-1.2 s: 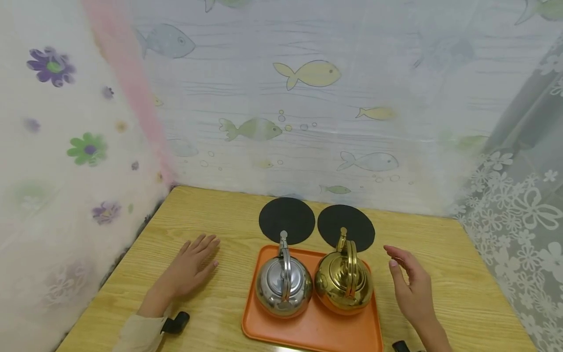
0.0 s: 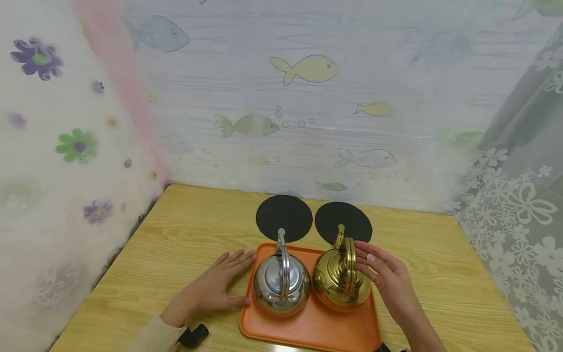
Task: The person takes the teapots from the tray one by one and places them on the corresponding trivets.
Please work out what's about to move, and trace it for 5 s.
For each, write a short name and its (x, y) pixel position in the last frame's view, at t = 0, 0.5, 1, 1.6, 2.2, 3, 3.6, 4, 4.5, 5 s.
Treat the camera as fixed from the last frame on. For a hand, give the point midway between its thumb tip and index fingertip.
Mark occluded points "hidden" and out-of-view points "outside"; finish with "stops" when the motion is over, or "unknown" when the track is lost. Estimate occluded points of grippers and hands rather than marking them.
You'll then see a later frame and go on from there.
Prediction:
gold metal teapot: (341, 279) (341, 279) (341, 277) (341, 278) (341, 279) (341, 279) (342, 271) (346, 265) (345, 262) (345, 258)
right hand: (358, 248) (352, 249) (349, 252) (346, 251) (347, 251) (346, 253) (351, 247) (355, 239) (355, 235) (353, 231)

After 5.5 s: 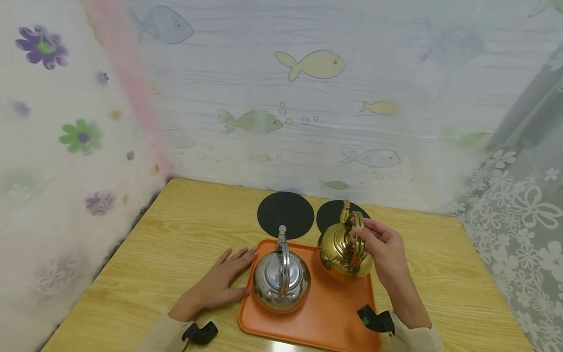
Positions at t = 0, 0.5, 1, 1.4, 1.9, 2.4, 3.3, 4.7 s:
gold metal teapot: (346, 250) (345, 245) (344, 240) (344, 236) (343, 231) (343, 227) (341, 219) (348, 218)
right hand: (355, 223) (352, 218) (350, 213) (349, 210) (348, 206) (348, 202) (346, 193) (357, 189)

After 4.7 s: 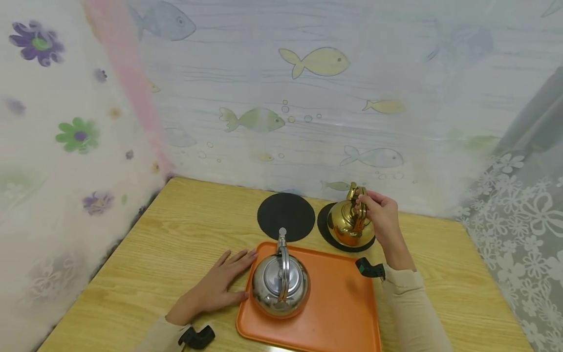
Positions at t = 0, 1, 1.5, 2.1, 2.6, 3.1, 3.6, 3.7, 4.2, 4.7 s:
right hand: (360, 192) (357, 191) (357, 193) (371, 195) (365, 219) (321, 261) (293, 274) (288, 275) (278, 264) (274, 260)

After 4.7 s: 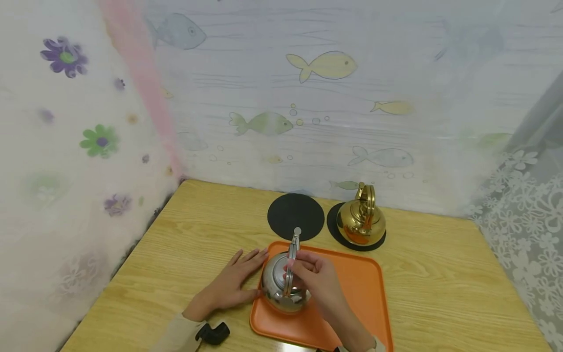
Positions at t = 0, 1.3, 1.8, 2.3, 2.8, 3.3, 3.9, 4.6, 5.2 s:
silver metal teapot: (288, 281) (287, 281) (286, 281) (286, 281) (287, 282) (287, 281) (290, 268) (296, 248) (297, 233)
right hand: (286, 258) (278, 260) (277, 260) (279, 260) (283, 259) (284, 258) (290, 250) (298, 231) (300, 216)

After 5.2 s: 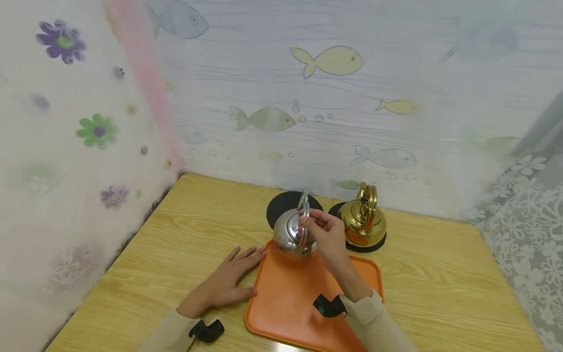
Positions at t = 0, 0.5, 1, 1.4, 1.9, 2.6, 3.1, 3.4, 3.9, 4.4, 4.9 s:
silver metal teapot: (296, 232) (296, 226) (297, 222) (295, 219) (293, 211) stops
right hand: (300, 215) (299, 206) (299, 203) (297, 199) (295, 190) (295, 184) stops

